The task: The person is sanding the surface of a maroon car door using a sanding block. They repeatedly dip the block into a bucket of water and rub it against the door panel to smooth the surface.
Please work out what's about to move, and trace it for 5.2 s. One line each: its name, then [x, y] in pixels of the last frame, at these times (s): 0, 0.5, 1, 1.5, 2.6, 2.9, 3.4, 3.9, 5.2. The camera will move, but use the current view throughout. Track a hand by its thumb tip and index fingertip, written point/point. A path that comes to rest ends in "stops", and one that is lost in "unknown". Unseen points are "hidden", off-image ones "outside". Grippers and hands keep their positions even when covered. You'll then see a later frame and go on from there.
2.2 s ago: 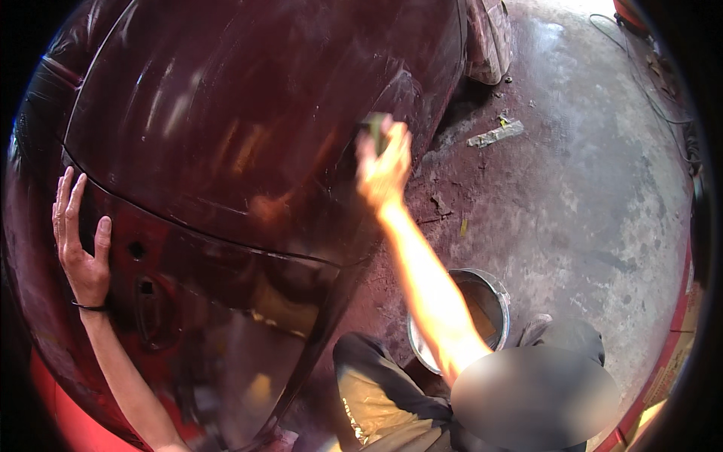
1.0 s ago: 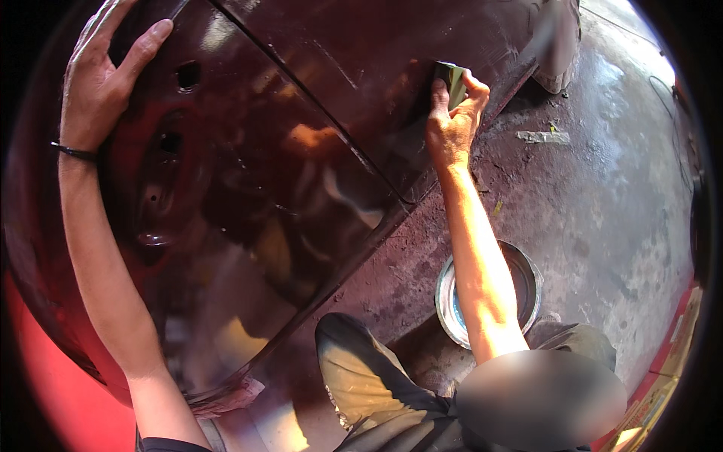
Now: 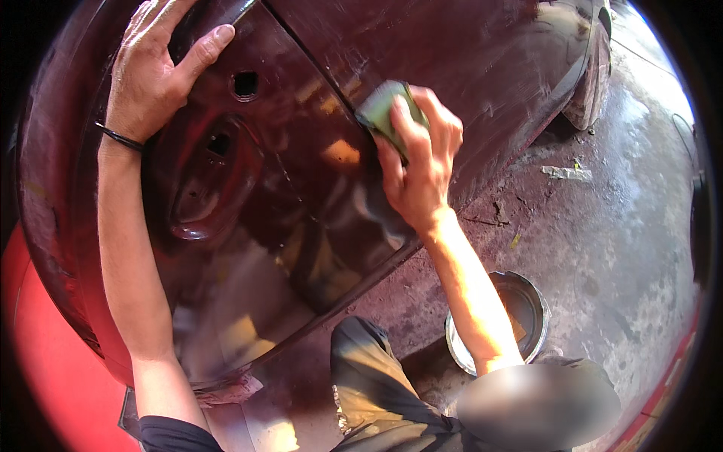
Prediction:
green sanding block wrapped in sandpaper: [391, 112] [407, 144] [405, 136] [426, 147] [462, 96] [440, 104] [478, 108] [491, 114] [485, 131]
left hand: [234, 32]/outside [233, 32]/outside [221, 26]/outside [214, 27]/outside [201, 32]/outside [197, 36]/outside [209, 37]/outside [224, 34]/outside [183, 37]/outside
right hand: [380, 143]/[390, 107] [394, 171]/[405, 141] [395, 157]/[419, 125] [409, 161]/[438, 142] [456, 96]/[487, 80] [420, 127]/[461, 100] [460, 117]/[493, 103] [473, 114]/[495, 108] [471, 130]/[498, 127]

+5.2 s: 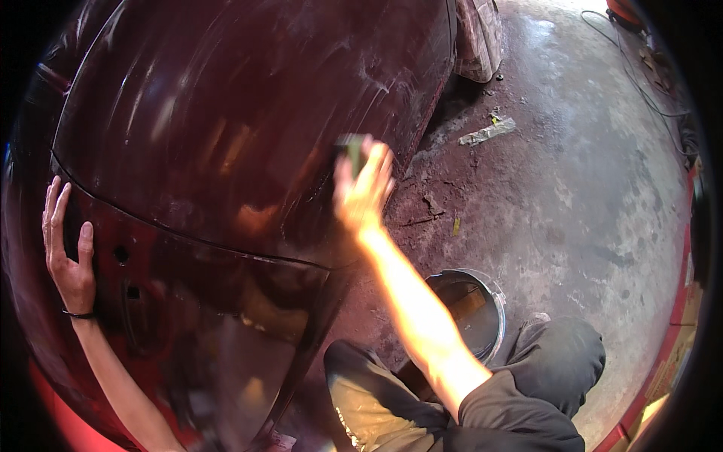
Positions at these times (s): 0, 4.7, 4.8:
green sanding block wrapped in sandpaper: [354, 154] [370, 233] [404, 274]
left hand: [78, 223]/[65, 185] [121, 225]/[110, 187] [240, 265]/[226, 227]
right hand: [339, 160]/[366, 142] [371, 251]/[376, 237] [400, 276]/[400, 270]

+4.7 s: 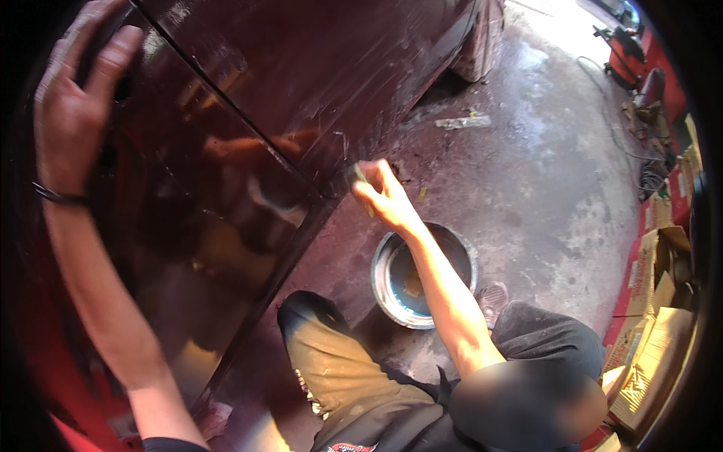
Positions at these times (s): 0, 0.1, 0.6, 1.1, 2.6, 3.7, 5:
green sanding block wrapped in sandpaper: [359, 175] [381, 224] hidden hidden [446, 197] [497, 181] [489, 187]
round water bucket: [424, 276] [424, 276] [434, 273] [482, 231] [495, 218] stops
left hand: [159, 44]/[170, 2] [281, 135]/[282, 90] [393, 264]/[386, 251] [440, 221]/[431, 210] [428, 189]/[439, 191] [467, 181]/[480, 180] [474, 178]/[477, 168]
right hand: [358, 191]/[363, 181] [379, 223]/[376, 219] [433, 273]/[438, 252] [476, 248]/[480, 232] [462, 213]/[453, 193] [508, 178]/[496, 168] [495, 203]/[498, 174]

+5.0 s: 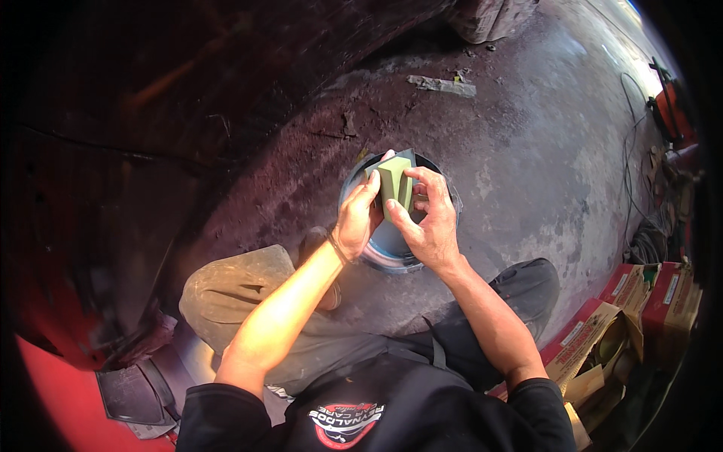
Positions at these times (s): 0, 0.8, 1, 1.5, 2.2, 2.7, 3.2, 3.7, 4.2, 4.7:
green sanding block wrapped in sandpaper: [393, 183] [390, 186] [388, 184] [384, 178] [411, 184] [401, 203] [354, 102] hidden hidden hidden
left hand: [373, 169]/[394, 153] [368, 168]/[388, 154] [357, 168]/[386, 155] [376, 172]/[371, 154] [390, 172]/[417, 148] [396, 210]/[394, 198] [343, 121]/[364, 102] unknown
right hand: [391, 206]/[410, 171] [392, 203]/[403, 175] [392, 200]/[401, 171] [381, 198]/[384, 172] [429, 176]/[399, 177] [407, 223]/[414, 218] [415, 175]/[417, 155] [420, 164]/[422, 154] [431, 168]/[433, 159] [435, 170]/[437, 165]

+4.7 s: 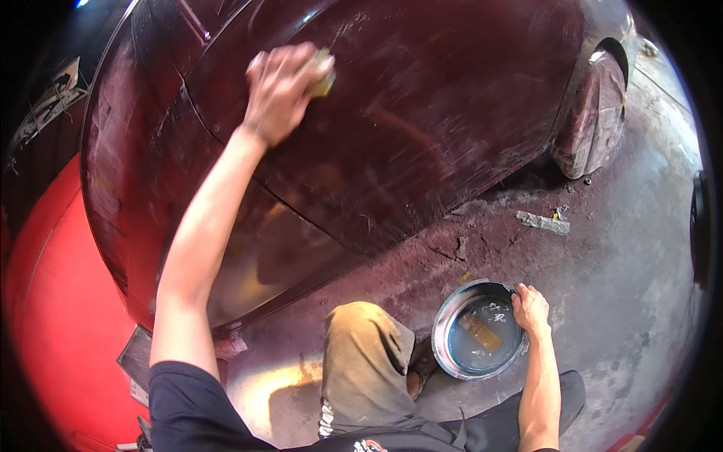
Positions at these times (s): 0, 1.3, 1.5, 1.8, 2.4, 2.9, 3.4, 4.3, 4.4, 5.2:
green sanding block wrapped in sandpaper: [320, 73] [364, 94] [430, 44] [334, 145] [345, 91] [340, 83] [308, 100] [337, 24] [315, 39] [321, 55]
left hand: [305, 89]/[324, 65] [354, 99]/[382, 92] [413, 50]/[439, 48] [343, 159]/[359, 152] [331, 98]/[360, 92] [325, 93]/[355, 81] [298, 114]/[319, 94] [323, 39]/[342, 17] [299, 61]/[316, 37] [310, 65]/[334, 46]
right hand: [513, 298]/[516, 293] [503, 303]/[509, 287] [496, 299]/[501, 284] [503, 295]/[506, 280] [497, 290]/[500, 276] [500, 291]/[503, 277] [502, 289]/[504, 276] [499, 284]/[500, 270] stops

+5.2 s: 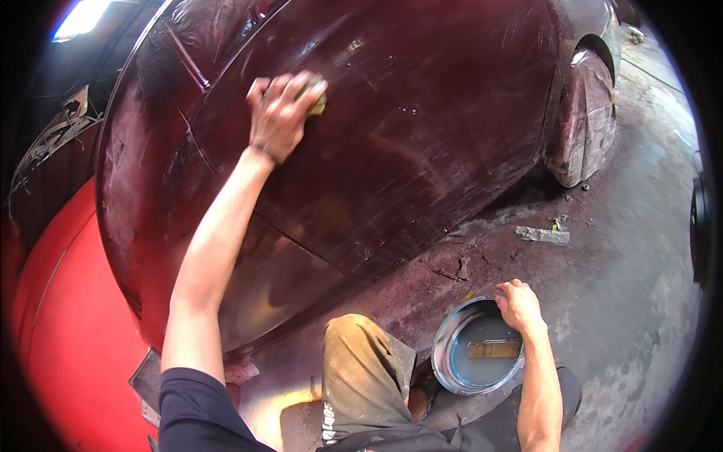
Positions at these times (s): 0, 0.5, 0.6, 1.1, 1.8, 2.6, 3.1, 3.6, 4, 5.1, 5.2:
green sanding block wrapped in sandpaper: [312, 96] [340, 116] [366, 88] [372, 126] [418, 110] [440, 128] [455, 126] [466, 140] [423, 178] [392, 199] [412, 171]
left hand: [303, 106]/[322, 87] [334, 123]/[358, 111] [358, 98]/[380, 86] [378, 138]/[396, 125] [413, 126]/[434, 122] [434, 144]/[450, 142] [448, 145]/[464, 142] [459, 156]/[473, 153] [424, 194]/[439, 189] [396, 212]/[411, 206] [413, 189]/[430, 184]
right hand: [497, 301]/[498, 289] [503, 303]/[505, 291] [502, 306]/[504, 295] [508, 304]/[510, 293] [508, 303]/[510, 291] [519, 319]/[522, 306] [526, 324]/[529, 311] [526, 319]/[530, 306] [523, 315]/[527, 301] [531, 310]/[536, 296] [528, 307]/[532, 293]

